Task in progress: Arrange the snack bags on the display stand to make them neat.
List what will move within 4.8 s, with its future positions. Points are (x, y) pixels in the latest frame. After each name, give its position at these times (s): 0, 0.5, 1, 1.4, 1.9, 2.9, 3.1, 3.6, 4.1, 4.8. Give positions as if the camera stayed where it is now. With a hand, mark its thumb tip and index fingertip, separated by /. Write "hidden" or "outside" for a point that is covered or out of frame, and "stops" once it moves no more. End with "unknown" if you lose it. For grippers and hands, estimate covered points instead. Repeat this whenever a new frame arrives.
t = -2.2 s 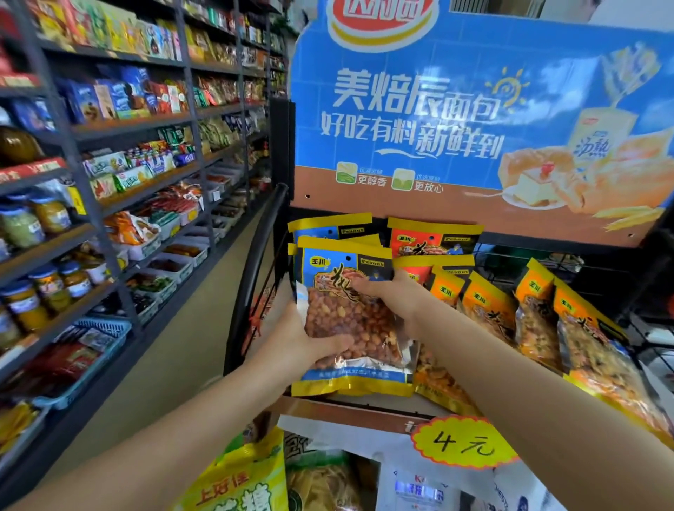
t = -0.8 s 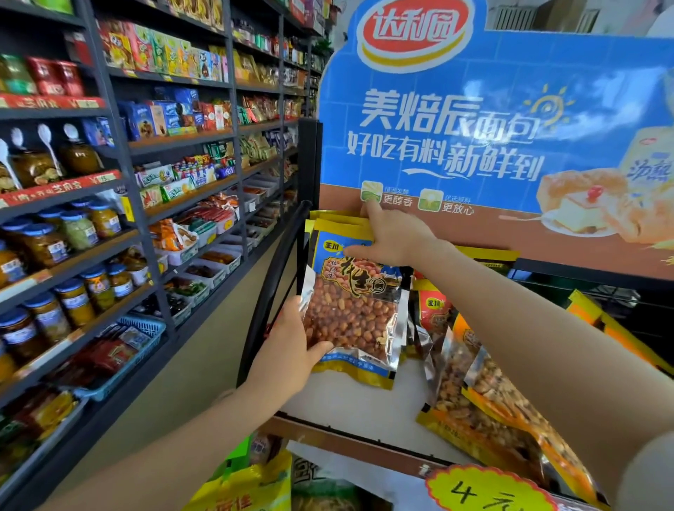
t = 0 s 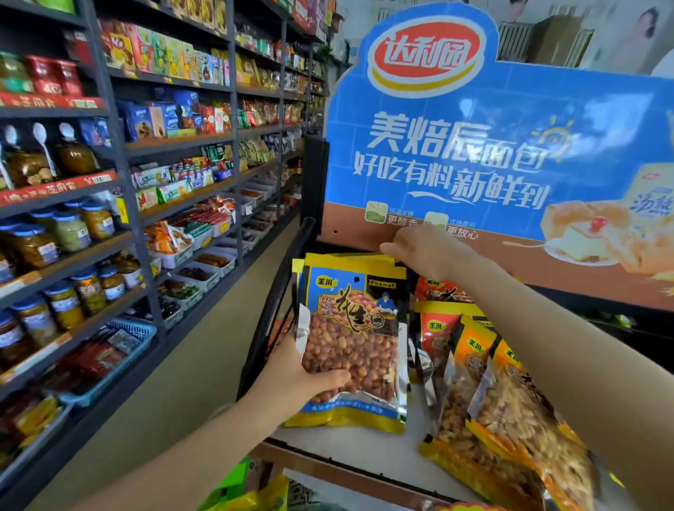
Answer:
stack of blue peanut bags: (351, 342) (352, 344) (352, 347) (342, 343) (325, 348) (332, 339) (363, 332) (366, 290) (361, 293) (361, 301)
blue peanut bag: hidden hidden hidden (395, 340) (379, 317) (391, 281) (394, 221) (384, 206) (355, 202) (352, 208)
left hand: (356, 378)/(326, 338) (347, 381)/(319, 344) (343, 381)/(318, 329) (332, 376)/(299, 332) (318, 379)/(283, 324) (313, 375)/(288, 327) (340, 365)/(303, 305) (350, 326)/(328, 287) (350, 322)/(312, 271) (346, 278)/(308, 232)
right hand: (383, 241)/(401, 253) (389, 254)/(384, 247) (400, 247)/(381, 253) (399, 304)/(397, 304) (391, 296)/(406, 309) (394, 245)/(382, 246) (430, 217)/(423, 219) (430, 206)/(425, 215) (368, 209)/(368, 182) (366, 238)/(374, 223)

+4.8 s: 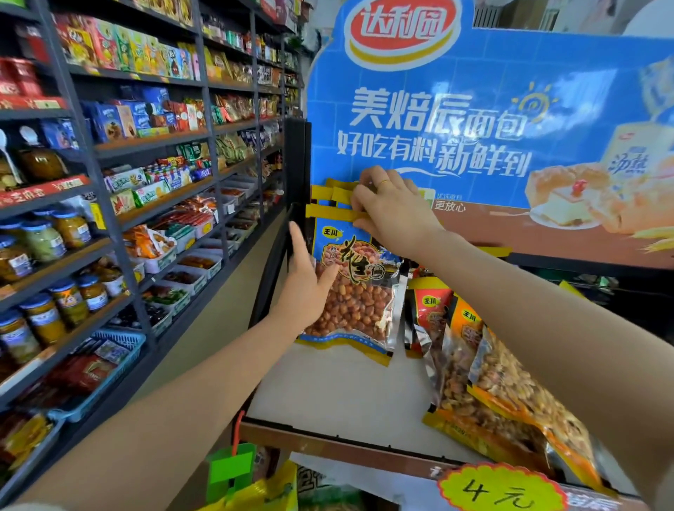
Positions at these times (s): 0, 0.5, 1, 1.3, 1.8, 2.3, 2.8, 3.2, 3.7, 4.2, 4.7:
blue peanut bag: (339, 190) (330, 196) (325, 196) (350, 198) (360, 201) stops
red peanut bag: (443, 263) (443, 263) (443, 263) (443, 263) (443, 263) (449, 263) (483, 245) (546, 245) (504, 240) (497, 246) (445, 236)
red peanut bag: (429, 314) (429, 314) (429, 314) (429, 314) (429, 314) (442, 310) (469, 290) (486, 259) hidden hidden hidden
bunch of orange peanut bags: (516, 390) (516, 390) (516, 390) (516, 390) (516, 390) (518, 382) (532, 378) (536, 372) (523, 371) (524, 377) (530, 371)
left hand: (338, 261)/(296, 216) (333, 340)/(314, 264) (338, 323)/(307, 256) (328, 340)/(355, 282) (463, 348)/(441, 335) (443, 334)/(430, 333) (454, 322)/(445, 316) (448, 291)/(444, 294) (449, 316)/(432, 296) (421, 318)/(437, 317) (415, 304)/(434, 301)
right hand: (356, 218)/(362, 203) (385, 198)/(372, 181) (335, 181)/(351, 179) (384, 198)/(394, 169) (560, 304)/(547, 287) (508, 278)/(515, 278) (526, 240)/(533, 263) (571, 217)/(581, 199) (530, 228)/(525, 220) (504, 226)/(499, 206) (469, 215)/(456, 209)

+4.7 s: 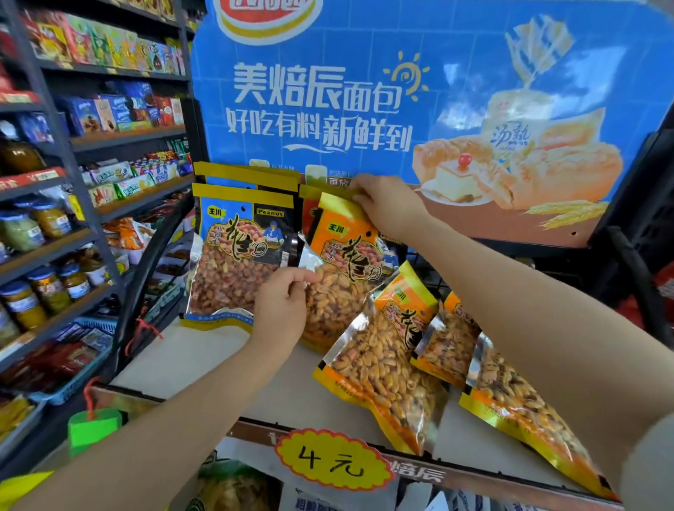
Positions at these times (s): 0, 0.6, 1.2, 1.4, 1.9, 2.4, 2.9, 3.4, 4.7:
red peanut bag: (316, 211) (358, 219) stops
bunch of orange peanut bags: (381, 342) (409, 347) (432, 348) (430, 354) (447, 317) (494, 266) (474, 303) (475, 316) (476, 286)
left hand: (297, 280)/(318, 277) (346, 281)/(367, 277) (383, 291)/(373, 277) (389, 310)/(372, 268) (395, 294)/(389, 245) (413, 259)/(421, 247) (413, 268)/(415, 240) (442, 342)/(409, 283) (434, 341)/(419, 295)
right hand: (357, 192)/(350, 186) (523, 286)/(518, 260) (474, 300)/(488, 312) (438, 302)/(446, 305) (460, 246)/(462, 246) (500, 199)/(492, 199) (470, 232)/(459, 196) (517, 295)/(547, 289) (496, 215)/(503, 185)

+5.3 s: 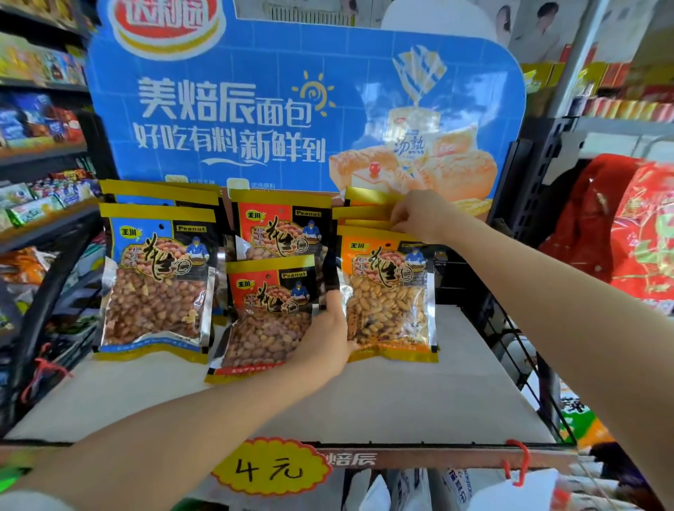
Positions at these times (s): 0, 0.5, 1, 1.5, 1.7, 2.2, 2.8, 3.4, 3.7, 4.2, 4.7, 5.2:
red peanut bag: (266, 318) (266, 318) (266, 318) (273, 320) (274, 303) (282, 278) (269, 313) (269, 313) (269, 313) (272, 307) (279, 304) (283, 265)
bunch of orange peanut bags: (388, 287) (392, 288) (398, 295) (382, 299) (382, 299) (382, 299) (394, 313) (397, 291) (393, 280) (392, 306) stops
left hand: (358, 338)/(340, 294) (363, 346)/(361, 268) (377, 350)/(375, 281) (275, 381)/(277, 325) (267, 365)/(277, 320) (269, 344)/(276, 321) (368, 377)/(361, 311) (369, 338)/(364, 304) (359, 322)/(356, 297) (338, 356)/(331, 319) (275, 365)/(277, 329) (238, 370)/(257, 345)
right hand: (394, 226)/(391, 224) (400, 198)/(395, 195) (412, 196)/(405, 177) (292, 272)/(283, 247) (287, 241)/(287, 236) (333, 216)/(325, 202) (392, 249)/(392, 240) (392, 227)/(385, 221) (390, 223)/(382, 200) (340, 256)/(323, 236) (298, 243)/(296, 236) (309, 207)/(313, 197)

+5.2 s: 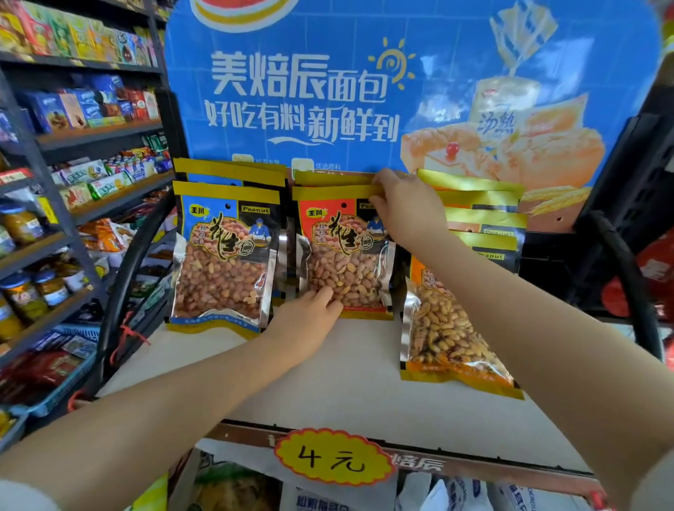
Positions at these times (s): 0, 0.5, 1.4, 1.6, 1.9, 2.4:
red peanut bag: (343, 251) (346, 261) (353, 272) stops
bunch of orange peanut bags: (459, 303) (459, 303) (460, 304) (458, 277) (457, 291) (454, 294)
left hand: (294, 351)/(313, 329) (317, 321)/(323, 309) (430, 356)/(396, 315) (419, 315)/(389, 295) (413, 329)/(390, 318) (393, 339)/(386, 338)
right hand: (375, 191)/(379, 180) (389, 200)/(381, 189) (456, 243)/(450, 229) (464, 208)/(460, 198) (454, 233)/(451, 206) (455, 234)/(437, 208)

